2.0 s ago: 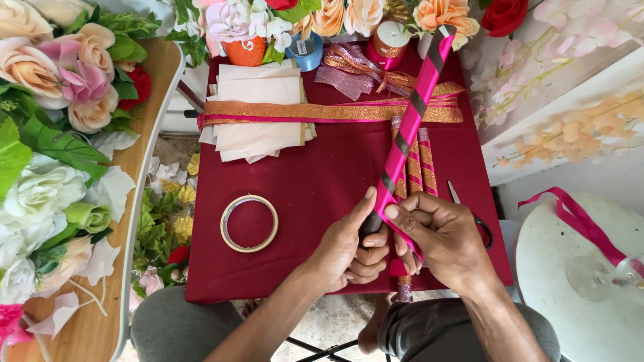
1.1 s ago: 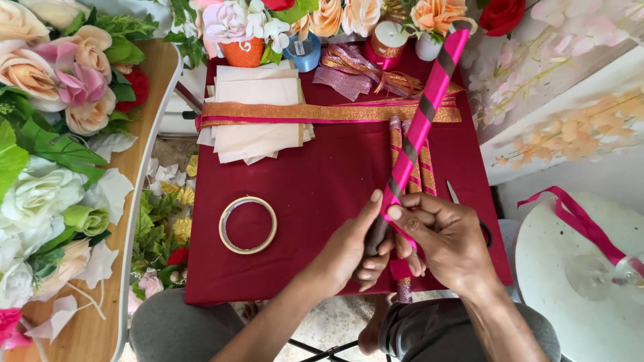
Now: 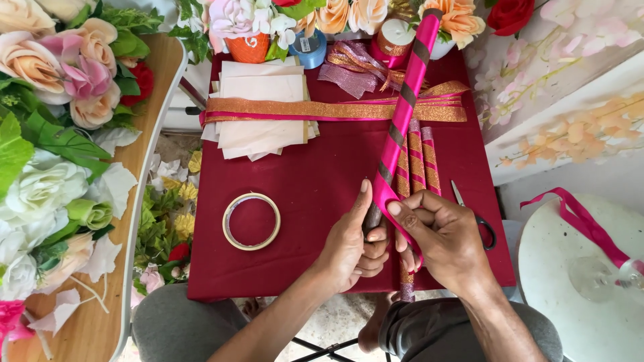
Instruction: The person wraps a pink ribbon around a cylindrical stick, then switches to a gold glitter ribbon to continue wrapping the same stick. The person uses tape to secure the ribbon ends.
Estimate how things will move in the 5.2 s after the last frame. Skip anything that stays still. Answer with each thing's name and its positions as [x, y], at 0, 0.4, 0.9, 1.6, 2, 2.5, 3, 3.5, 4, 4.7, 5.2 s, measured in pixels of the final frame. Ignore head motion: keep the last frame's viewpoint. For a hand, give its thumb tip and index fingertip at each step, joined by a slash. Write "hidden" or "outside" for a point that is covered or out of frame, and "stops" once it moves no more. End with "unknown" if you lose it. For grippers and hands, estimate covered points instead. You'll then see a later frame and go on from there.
dark cylindrical stick: [397, 134] [403, 134] [414, 134] [422, 136] [416, 130] [400, 124] [408, 124] [422, 126] [418, 125] [401, 122] [406, 123]
pink satin ribbon: [391, 153] [396, 156] [402, 162] [412, 159] [404, 160] [392, 154] [397, 158] [408, 164] [404, 163] [391, 158] [394, 160]
left hand: [365, 179]/[369, 237] [366, 180]/[371, 240] [372, 187]/[363, 247] [384, 195]/[383, 250] [378, 201]/[397, 254] [368, 183]/[369, 238] [368, 184]/[370, 242] [376, 189]/[365, 249] [379, 199]/[391, 257] [366, 183]/[366, 244] [363, 183]/[368, 244]
right hand: [394, 207]/[393, 223] [395, 208]/[394, 225] [393, 220]/[382, 206] [398, 206]/[391, 212] [393, 209]/[391, 216] [395, 209]/[390, 221] [394, 210]/[391, 225] [394, 222]/[385, 225] [393, 213]/[391, 218] [389, 214]/[395, 228] [392, 214]/[391, 230]

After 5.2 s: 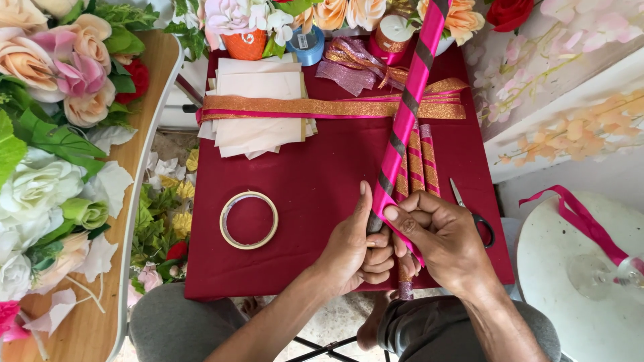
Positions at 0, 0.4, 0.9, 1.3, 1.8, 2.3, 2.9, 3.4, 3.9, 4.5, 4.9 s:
dark cylindrical stick: [404, 121] [420, 121] [419, 121] [413, 121] [386, 116] [399, 118] [408, 121] [396, 126] [335, 135] [282, 141] [296, 159]
pink satin ribbon: [392, 159] [414, 137] [415, 134] [409, 132] [384, 124] [398, 124] [404, 131] [393, 142] [332, 125] [279, 139] [289, 156]
left hand: [361, 181]/[366, 243] [372, 186]/[357, 248] [377, 194]/[379, 252] [368, 193]/[391, 253] [353, 183]/[385, 248] [358, 180]/[363, 244] [372, 185]/[356, 247] [365, 187]/[376, 199] [376, 226]/[370, 210] [370, 196]/[361, 200] [380, 199]/[370, 187]
right hand: [390, 213]/[389, 229] [391, 223]/[387, 213] [392, 214]/[390, 211] [385, 214]/[387, 214] [383, 216]/[388, 228] [387, 219]/[394, 230] [388, 222]/[381, 209] [387, 229]/[377, 232] [373, 235]/[367, 236] [391, 210]/[384, 193] [399, 199]/[396, 202]

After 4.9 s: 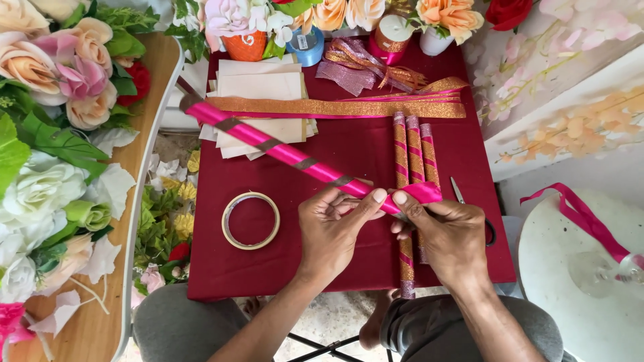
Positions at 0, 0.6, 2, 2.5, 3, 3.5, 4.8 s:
dark cylindrical stick: [297, 159] [303, 182] [300, 188] [302, 186] [294, 189] [294, 191] [280, 197]
pink satin ribbon: [290, 156] [316, 186] [293, 187] [293, 184] [292, 189] [291, 191] [283, 198]
left hand: [382, 198]/[371, 186] [370, 184]/[369, 192] [374, 195]/[374, 188] [379, 194]/[379, 194] [383, 200]/[383, 188] [386, 196]/[384, 197] [379, 206]/[378, 193]

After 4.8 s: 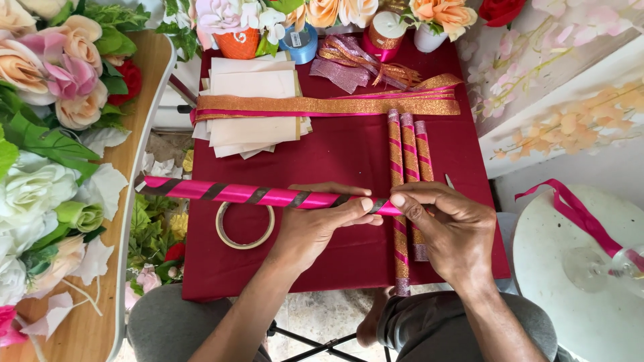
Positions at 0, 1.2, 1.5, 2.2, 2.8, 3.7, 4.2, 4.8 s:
dark cylindrical stick: [274, 197] [269, 208] [266, 206] [307, 218] [323, 229] [268, 215] [246, 208] [247, 207]
pink satin ribbon: [277, 198] [276, 208] [274, 207] [319, 221] [332, 231] [282, 219] [264, 210] [267, 209]
small piece of tape: hidden hidden hidden hidden outside [519, 280] [397, 219] [393, 219]
left hand: [373, 205]/[372, 192] [391, 225]/[381, 201] [392, 226]/[381, 205] [381, 236]/[375, 223] [390, 249]/[385, 233] [394, 241]/[388, 225] [379, 225]/[372, 207] [382, 223]/[372, 209]
right hand: [399, 199]/[398, 199] [393, 210]/[390, 200] [391, 212]/[387, 205] outside outside [526, 282]/[527, 282] [405, 219]/[401, 219] [401, 221]/[398, 221]

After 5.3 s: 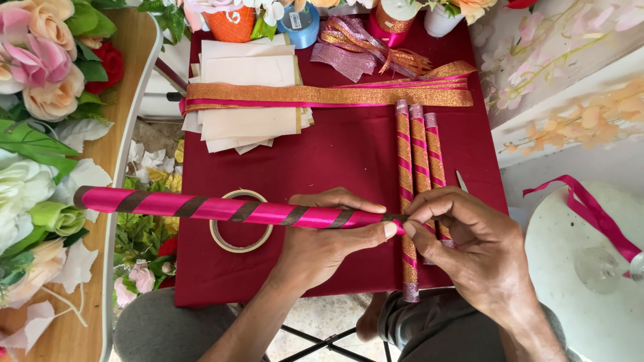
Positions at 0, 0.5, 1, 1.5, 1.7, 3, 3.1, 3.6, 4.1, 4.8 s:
dark cylindrical stick: [243, 211] [242, 213] [246, 209] [255, 197] [234, 193] [205, 229] [204, 228] [198, 237] [248, 266] [267, 292]
pink satin ribbon: [268, 213] [268, 216] [272, 213] [272, 202] [256, 201] [205, 229] [204, 228] [198, 237] [248, 266] [256, 332]
gold glitter ribbon: [330, 96] [330, 96] [330, 96] [330, 96] [330, 96] [353, 97] [350, 95] [370, 84] [549, 207] [362, 221]
small piece of tape: [405, 227] [406, 230] [407, 233] [395, 241] [372, 253] hidden hidden hidden hidden hidden
left hand: [394, 233]/[383, 212] [392, 235]/[383, 215] [394, 242]/[385, 222] [383, 249]/[381, 226] [352, 267]/[359, 234] [143, 128]/[183, 163] [145, 128]/[183, 163] [161, 128]/[191, 173] [236, 148]/[268, 192] [292, 194]/[286, 240]
right hand: [410, 230]/[410, 224] [411, 232]/[410, 213] [411, 221]/[403, 232] [403, 239]/[402, 240] [389, 248]/[382, 244] [229, 94]/[229, 85] [228, 90]/[226, 82] outside [621, 175]/[628, 163] [347, 219]/[344, 210]

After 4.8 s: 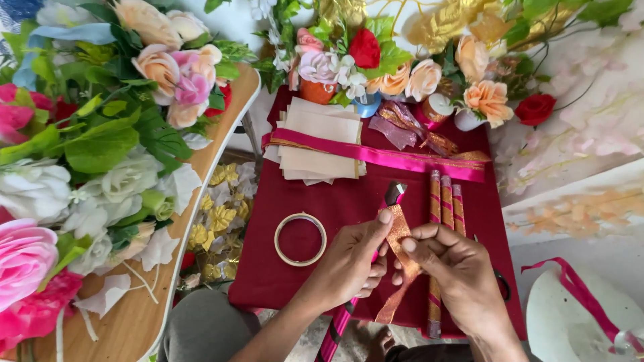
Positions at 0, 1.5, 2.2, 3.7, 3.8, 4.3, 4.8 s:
dark cylindrical stick: [354, 287] [377, 288] [376, 290] [388, 290] [396, 294] [397, 300] [400, 294]
pink satin ribbon: [342, 317] [342, 337] [393, 260] [393, 283] [401, 287] [404, 292] hidden
gold glitter ribbon: [406, 256] [426, 267] [425, 269] [422, 273] [429, 279] [429, 285] [428, 291]
left hand: [390, 215]/[369, 251] [432, 243]/[440, 235] [428, 247]/[432, 238] [422, 248]/[418, 262] [427, 253]/[418, 282] [431, 258]/[426, 284] [435, 278]/[437, 284]
right hand: [407, 248]/[404, 240] [431, 243]/[438, 245] [429, 247]/[434, 247] outside outside outside outside

